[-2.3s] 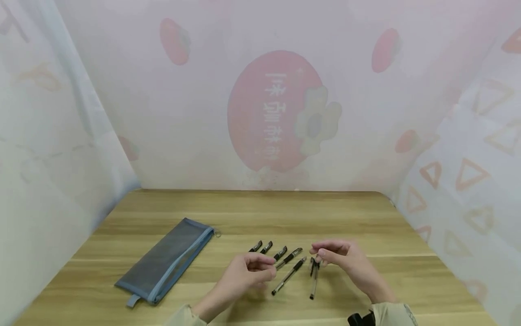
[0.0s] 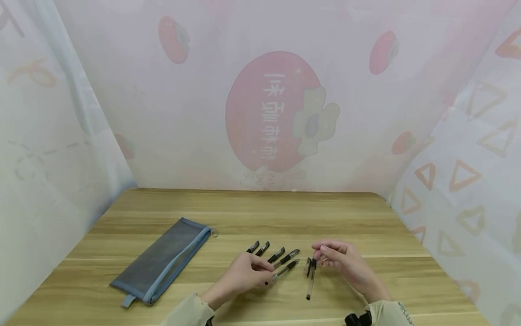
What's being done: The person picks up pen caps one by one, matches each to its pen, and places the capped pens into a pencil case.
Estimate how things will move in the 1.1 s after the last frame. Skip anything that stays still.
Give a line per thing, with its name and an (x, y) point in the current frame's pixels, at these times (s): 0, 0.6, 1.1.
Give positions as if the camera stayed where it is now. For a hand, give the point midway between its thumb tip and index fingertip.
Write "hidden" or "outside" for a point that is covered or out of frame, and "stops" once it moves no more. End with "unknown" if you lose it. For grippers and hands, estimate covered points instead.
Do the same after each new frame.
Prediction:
black gel pen: (282, 273) (279, 266) (271, 264)
left hand: (268, 274) (258, 269) (246, 269)

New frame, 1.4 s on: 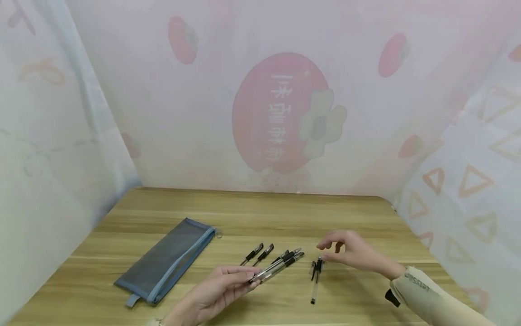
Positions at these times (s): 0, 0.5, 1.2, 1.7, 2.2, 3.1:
clear pen cap with black clip: (313, 269) (313, 270) (308, 269) (305, 270) (302, 255) (301, 251)
right hand: (311, 251) (303, 261) (300, 263) (298, 266) (298, 255) (299, 249)

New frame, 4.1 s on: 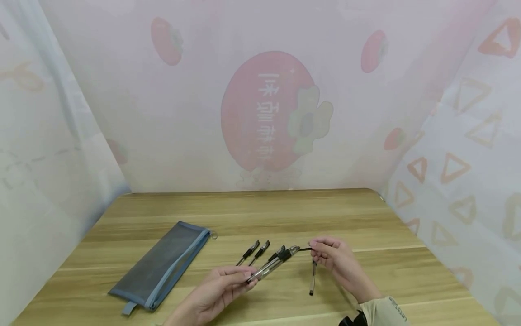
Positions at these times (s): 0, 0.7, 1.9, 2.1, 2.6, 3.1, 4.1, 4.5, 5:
clear pen cap with black clip: (307, 249) (299, 258) (292, 254) (293, 256) (291, 260) stops
right hand: (302, 244) (294, 252) (290, 250) (290, 252) (288, 257) stops

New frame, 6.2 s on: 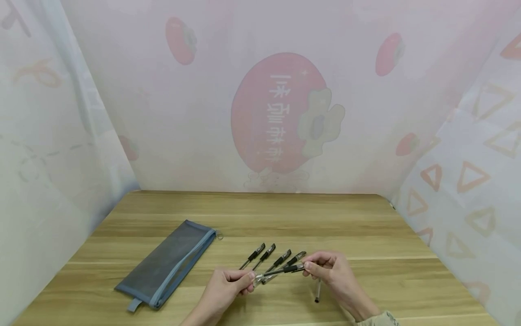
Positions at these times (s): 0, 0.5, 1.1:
black gel pen: (280, 272) (282, 268) (297, 265)
clear pen cap with black clip: (300, 267) (302, 263) (313, 252)
left hand: (251, 274) (252, 272) (278, 278)
right hand: (295, 264) (298, 262) (311, 251)

